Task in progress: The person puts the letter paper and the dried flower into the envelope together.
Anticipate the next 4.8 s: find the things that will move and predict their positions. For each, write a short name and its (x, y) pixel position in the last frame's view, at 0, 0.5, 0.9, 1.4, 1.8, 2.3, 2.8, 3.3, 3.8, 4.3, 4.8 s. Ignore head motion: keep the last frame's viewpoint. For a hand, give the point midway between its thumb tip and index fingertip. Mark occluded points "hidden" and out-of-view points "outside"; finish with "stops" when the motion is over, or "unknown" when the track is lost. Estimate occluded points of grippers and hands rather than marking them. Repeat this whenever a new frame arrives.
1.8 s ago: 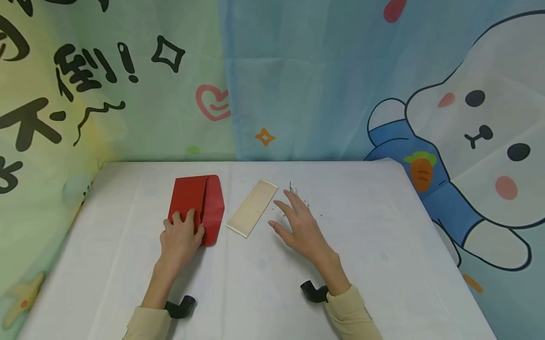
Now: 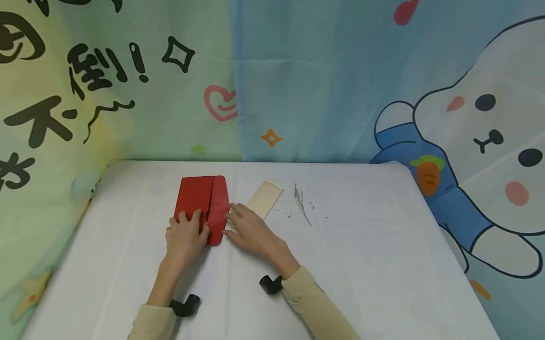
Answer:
left hand: (216, 216) (217, 215) (220, 218) (221, 228) stops
right hand: (238, 221) (230, 218) (229, 219) (230, 220) (230, 217) (258, 206) (274, 199) (268, 200) (273, 208) stops

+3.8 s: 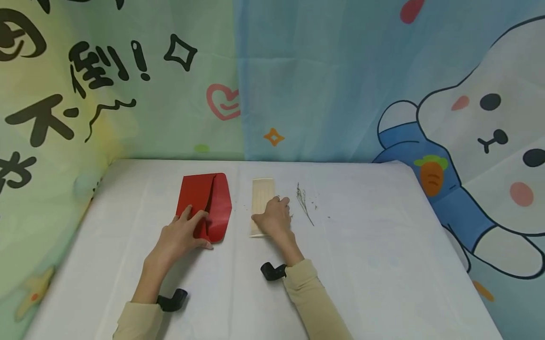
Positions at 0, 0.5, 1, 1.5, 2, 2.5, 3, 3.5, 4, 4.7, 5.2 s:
folded cream letter paper: (263, 207) (260, 211) (255, 212) (243, 208) (231, 207) (224, 206) (218, 206) (213, 207) (211, 208) hidden hidden
right hand: (276, 207) (282, 204) (278, 204) (265, 201) (255, 199) (247, 199) (240, 199) (230, 201) (226, 203) stops

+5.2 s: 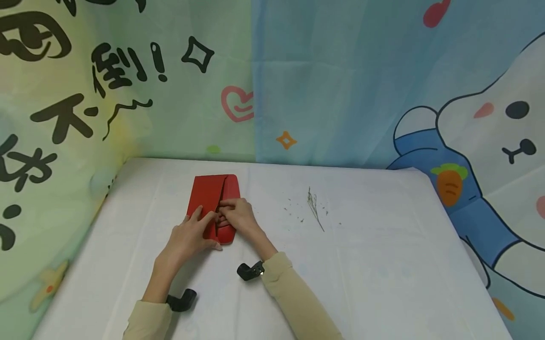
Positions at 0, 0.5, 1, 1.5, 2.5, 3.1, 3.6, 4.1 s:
dried flower sprig: (313, 208) (313, 208) (313, 208) (313, 205) (287, 207) (256, 205) (234, 205) (222, 204)
right hand: (234, 205) (267, 205) (323, 204) (326, 208) (299, 207) (271, 207) (250, 208) (236, 207)

